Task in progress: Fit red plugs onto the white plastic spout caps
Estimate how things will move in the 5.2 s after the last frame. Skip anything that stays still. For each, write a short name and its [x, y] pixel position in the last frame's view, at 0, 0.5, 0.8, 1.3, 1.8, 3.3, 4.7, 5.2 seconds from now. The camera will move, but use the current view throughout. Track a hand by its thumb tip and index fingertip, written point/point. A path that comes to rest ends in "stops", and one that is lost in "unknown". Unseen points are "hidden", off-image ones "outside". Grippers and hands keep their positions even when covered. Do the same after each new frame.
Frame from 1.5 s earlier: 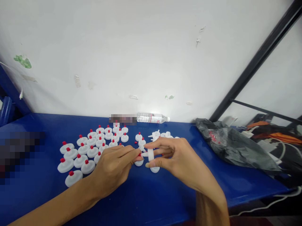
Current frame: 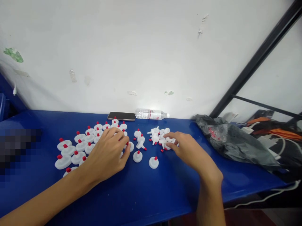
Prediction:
white spout cap: hidden hidden [164, 143] [166, 136] [155, 128] [137, 138] hidden hidden
left hand: [129, 144]/[127, 148] [129, 146]/[130, 147] [133, 139]/[134, 141] [133, 135]/[134, 139] [135, 126]/[135, 127] [134, 131]/[123, 149] [129, 136]/[131, 136] [142, 152]/[149, 147]
right hand: [168, 143]/[163, 137] [166, 146]/[160, 141] [164, 145]/[162, 145] [167, 131]/[167, 135] [158, 132]/[149, 120] [142, 142]/[132, 129] [162, 127]/[158, 130] [169, 127]/[164, 127]

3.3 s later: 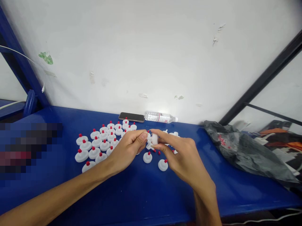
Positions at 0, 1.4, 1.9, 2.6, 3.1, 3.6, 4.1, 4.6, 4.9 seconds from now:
white spout cap with red plug: [151, 144] [151, 144] hidden hidden [148, 149] [151, 149] [151, 149] [144, 142] [143, 142]
white spout cap: [181, 153] [181, 153] [181, 153] hidden hidden hidden [180, 152] [176, 157] [174, 158]
small red plug: hidden hidden hidden hidden hidden hidden [176, 156] [171, 160] [169, 161]
left hand: [151, 132]/[140, 148] [141, 136]/[142, 137] [154, 153]/[161, 148] [150, 149]/[153, 148] [146, 147]/[148, 149] [146, 145]/[144, 150] [171, 191]/[180, 183] [154, 161]/[160, 157] [154, 161]/[164, 153]
right hand: [158, 143]/[149, 130] [176, 130]/[171, 133] [181, 131]/[176, 130] [174, 133]/[170, 135] [173, 136]/[169, 138] [174, 136]/[170, 138] [180, 149]/[180, 148] [175, 154]/[176, 157] [173, 156]/[175, 159]

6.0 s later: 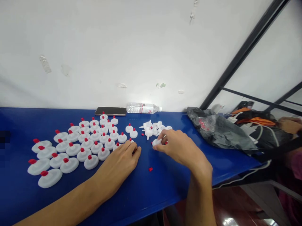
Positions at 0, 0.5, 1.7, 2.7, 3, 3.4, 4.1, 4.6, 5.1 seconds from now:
white spout cap: [157, 143] [153, 142] [148, 142] [144, 143] [142, 144] [139, 140] [133, 150] [130, 156] [130, 156]
small red plug: hidden [137, 143] [139, 143] [134, 146] [132, 146] hidden hidden [130, 152] [130, 152]
left hand: [127, 158]/[139, 150] [136, 144]/[139, 145] [138, 146]/[140, 146] [129, 148]/[134, 154] [127, 148]/[132, 152] [129, 139]/[135, 137] [137, 160]/[145, 155] [175, 172]/[176, 166] [167, 165]/[168, 165]
right hand: [156, 146]/[159, 144] [152, 145]/[150, 139] [143, 149]/[141, 140] [137, 152]/[132, 139] [135, 153]/[131, 138] [140, 147]/[138, 135] [169, 135]/[167, 134] [165, 139]/[162, 136] [168, 137]/[167, 132]

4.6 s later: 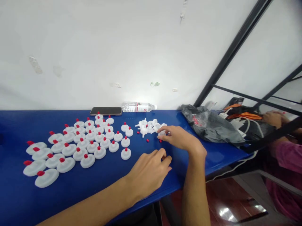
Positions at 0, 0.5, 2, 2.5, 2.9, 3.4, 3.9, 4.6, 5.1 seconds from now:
white spout cap: [161, 134] [158, 133] [146, 142] [143, 143] [143, 145] [146, 144] [139, 147] [132, 151] hidden
white spout cap: hidden hidden hidden hidden hidden hidden [154, 134] [155, 136] [151, 143]
left hand: [168, 166]/[170, 161] [161, 160]/[162, 160] [137, 146]/[139, 144] [131, 146]/[136, 150] [128, 147]/[135, 151] [133, 146]/[139, 149] [143, 153]/[143, 155] [150, 172]/[159, 172] [140, 151]/[145, 147]
right hand: [159, 136]/[157, 133] [161, 134]/[161, 129] [144, 151]/[142, 141] [140, 153]/[140, 143] [143, 153]/[142, 144] [143, 155]/[143, 144] [157, 129]/[154, 127] [156, 138]/[156, 134] [151, 145]/[152, 141]

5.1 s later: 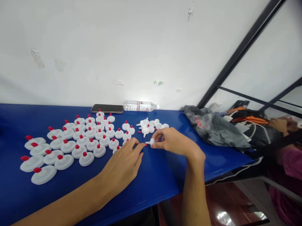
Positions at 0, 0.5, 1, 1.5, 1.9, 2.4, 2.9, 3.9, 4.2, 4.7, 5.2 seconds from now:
white spout cap: [152, 143] [147, 148] [150, 130] [148, 134] [145, 136] [146, 130] [139, 134] [145, 135] [143, 149] hidden hidden
white spout cap: hidden hidden [172, 133] [172, 133] [172, 133] [172, 133] [172, 133] [172, 133] [172, 133] [171, 135] [164, 142]
small red plug: [145, 145] [141, 142] [138, 139] [137, 139] [135, 138] [138, 136] hidden hidden hidden hidden hidden
left hand: [140, 152]/[145, 148] [137, 150]/[140, 151] [140, 141]/[140, 138] [140, 140]/[138, 141] [140, 139]/[138, 130] [138, 139]/[141, 136] [129, 135]/[128, 151] [135, 138]/[137, 142] [138, 145]/[140, 148] [134, 148]/[134, 153] [139, 158]/[145, 156]
right hand: [152, 146]/[153, 142] [147, 153]/[147, 147] [151, 134]/[148, 129] [148, 139]/[145, 133] [146, 142]/[142, 134] [148, 134]/[141, 127] [139, 140]/[132, 125] [142, 141]/[137, 129] [163, 122]/[160, 122] [171, 137]/[171, 133] [164, 143]/[164, 142]

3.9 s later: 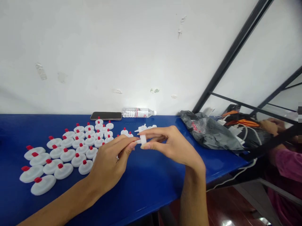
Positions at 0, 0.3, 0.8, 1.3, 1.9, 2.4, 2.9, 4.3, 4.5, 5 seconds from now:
white spout cap: [143, 141] [142, 155] hidden hidden hidden [129, 157] [129, 157] hidden hidden hidden
white spout cap: [168, 139] [168, 139] [168, 140] [162, 147] [156, 156] [156, 163] [156, 162] [153, 147] stops
small red plug: hidden [159, 147] [159, 147] [158, 150] [151, 160] hidden hidden [142, 146] [141, 145] hidden
left hand: [134, 144]/[136, 149] [137, 151]/[139, 154] [133, 154]/[133, 159] [138, 164]/[143, 162] [141, 167]/[144, 169] [140, 172]/[151, 171] [139, 169]/[146, 171] [143, 144]/[143, 144] stops
right hand: [140, 147]/[135, 136] [160, 128]/[157, 128] [168, 142]/[168, 139] [162, 149]/[161, 147] [157, 158]/[155, 157] [154, 167]/[156, 165] [155, 166]/[156, 163] [151, 153]/[151, 146] stops

